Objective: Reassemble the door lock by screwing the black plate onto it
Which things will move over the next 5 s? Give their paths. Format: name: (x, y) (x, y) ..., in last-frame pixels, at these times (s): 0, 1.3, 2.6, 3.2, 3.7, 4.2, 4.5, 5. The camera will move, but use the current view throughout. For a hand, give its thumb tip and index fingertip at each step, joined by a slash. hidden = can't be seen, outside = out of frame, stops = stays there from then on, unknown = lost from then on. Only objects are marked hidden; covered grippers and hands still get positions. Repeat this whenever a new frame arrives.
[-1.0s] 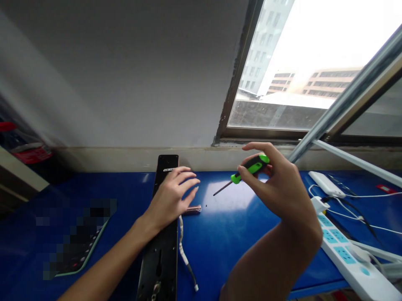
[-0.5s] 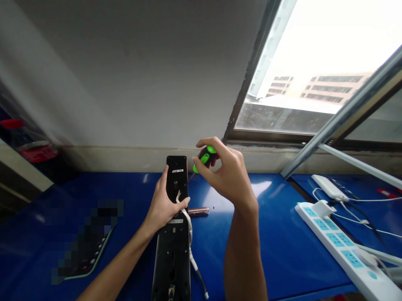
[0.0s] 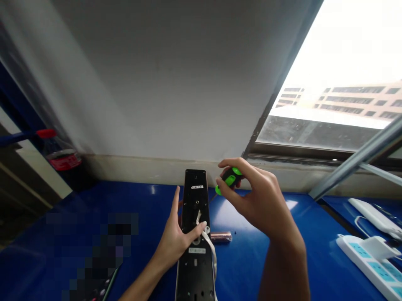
left hand: (203, 221)/(177, 189) (195, 213)/(182, 187) stops
right hand: (222, 182)/(220, 171) (214, 182)/(205, 170) (221, 180)/(210, 164) (226, 178)/(215, 158) (220, 180)/(214, 165) (215, 178)/(212, 169) (218, 179)/(215, 164) (220, 176)/(216, 164)

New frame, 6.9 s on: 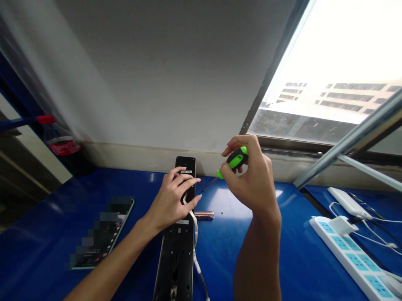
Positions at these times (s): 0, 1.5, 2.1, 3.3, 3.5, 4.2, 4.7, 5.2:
green and black screwdriver: (228, 166) (231, 183) (196, 189) (201, 196) (201, 194) (201, 193) (203, 193) (204, 191)
left hand: (199, 196)/(201, 181) (179, 211)/(189, 202) (184, 222)/(192, 204) (184, 221)/(189, 201) (183, 218)/(188, 200) (182, 216)/(187, 198) stops
right hand: (229, 167)/(229, 150) (226, 180)/(230, 175) (192, 186)/(192, 186) (199, 187)/(183, 166) (193, 181)/(191, 168) (199, 192)/(187, 174) (194, 184)/(190, 174) (195, 178)/(194, 173)

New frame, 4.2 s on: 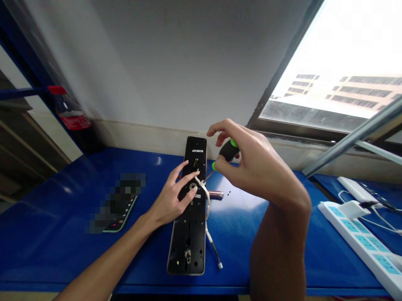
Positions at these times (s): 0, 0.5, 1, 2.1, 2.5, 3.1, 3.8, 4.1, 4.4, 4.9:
right hand: (219, 157)/(207, 138) (215, 148)/(210, 139) (216, 142)/(213, 140) (220, 152)/(212, 140) (220, 150)/(213, 137) (216, 143)/(212, 140) (216, 147)/(213, 142) (223, 152)/(213, 137) (222, 146)/(214, 140) (224, 152)/(212, 138)

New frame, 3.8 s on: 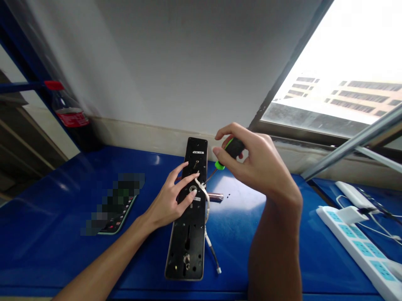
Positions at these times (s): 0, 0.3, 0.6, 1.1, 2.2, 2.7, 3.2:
right hand: (218, 150)/(216, 145) (225, 155)/(216, 140) (225, 149)/(217, 143) (227, 155)/(214, 141) (221, 145)/(215, 144) (226, 147)/(217, 146) (228, 148)/(216, 144)

